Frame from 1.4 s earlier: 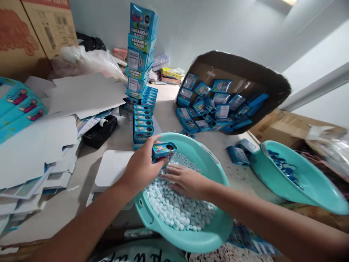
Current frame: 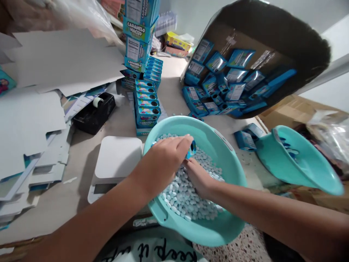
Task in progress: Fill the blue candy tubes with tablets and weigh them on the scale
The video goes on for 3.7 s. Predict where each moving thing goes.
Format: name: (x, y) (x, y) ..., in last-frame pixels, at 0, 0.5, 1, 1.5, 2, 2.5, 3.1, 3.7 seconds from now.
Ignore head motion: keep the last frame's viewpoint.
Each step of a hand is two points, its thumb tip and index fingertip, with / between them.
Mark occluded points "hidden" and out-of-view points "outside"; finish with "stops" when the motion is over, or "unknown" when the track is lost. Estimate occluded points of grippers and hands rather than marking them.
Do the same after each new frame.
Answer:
blue candy box with round hole: (190, 148) (186, 144) (177, 130) (188, 154) (189, 153) (187, 156) (187, 156) (184, 146)
handful of pale blue tablets: hidden hidden hidden (217, 137) (215, 139) (212, 144) (205, 150) hidden
left hand: (175, 153)/(192, 141) (172, 151)/(181, 139) (184, 137)/(173, 123) (182, 162)/(184, 145) (183, 163)/(183, 147) (182, 162)/(183, 149) (181, 163)/(182, 150) (180, 153)/(180, 141)
right hand: (174, 155)/(165, 155) (178, 143)/(155, 145) unknown

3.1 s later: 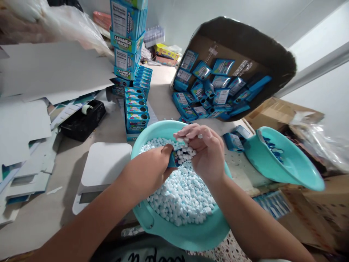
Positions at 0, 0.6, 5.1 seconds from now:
blue candy box with round hole: (174, 159) (171, 149) hidden
left hand: (169, 165)/(170, 153) (167, 156)/(167, 144) unknown
right hand: (206, 126)/(189, 138) (177, 146)/(174, 142) unknown

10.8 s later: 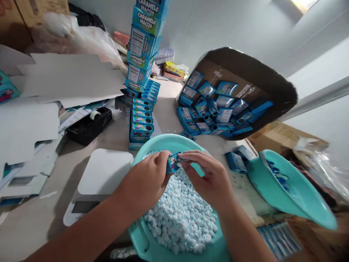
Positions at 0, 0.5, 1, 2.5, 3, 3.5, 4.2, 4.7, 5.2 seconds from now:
blue candy box with round hole: (173, 164) (174, 163) (174, 161) (112, 154) stops
left hand: (164, 171)/(170, 157) (166, 171)/(171, 157) (170, 170)/(170, 161) (97, 158)/(97, 127) (44, 129)/(74, 126) (40, 133)/(67, 126) (54, 138)/(74, 132) (70, 139)/(84, 136) (63, 141)/(80, 140)
right hand: (182, 161)/(176, 157) (183, 158)/(183, 154) (186, 157)/(181, 155) (158, 183)/(155, 174) (162, 190)/(155, 185) (162, 176)/(162, 177) (164, 171)/(163, 169) (131, 151)/(127, 150) (119, 151)/(115, 155)

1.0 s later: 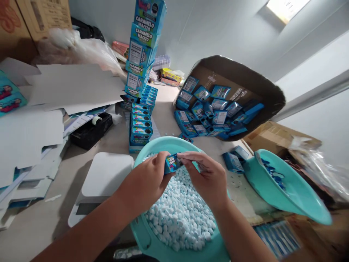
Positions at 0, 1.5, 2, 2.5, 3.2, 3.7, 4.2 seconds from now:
blue candy box with round hole: (173, 163) (114, 157) stops
left hand: (169, 170)/(169, 162) (102, 161)/(100, 132) (57, 135)/(81, 132) (54, 138)/(76, 132) (66, 142)/(82, 137) (79, 143)/(90, 141) (72, 145)/(86, 144)
right hand: (183, 158)/(179, 156) (158, 184)/(155, 175) (162, 191)/(156, 186) (162, 177)/(162, 178) (164, 172)/(163, 171) (133, 153)/(129, 153) (121, 154)/(117, 158)

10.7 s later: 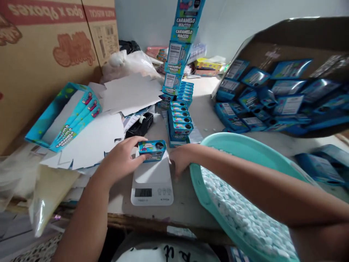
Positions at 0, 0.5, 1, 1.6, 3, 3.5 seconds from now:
blue candy box with round hole: (152, 151) (151, 150) (151, 150) (151, 150) (147, 141) (149, 144)

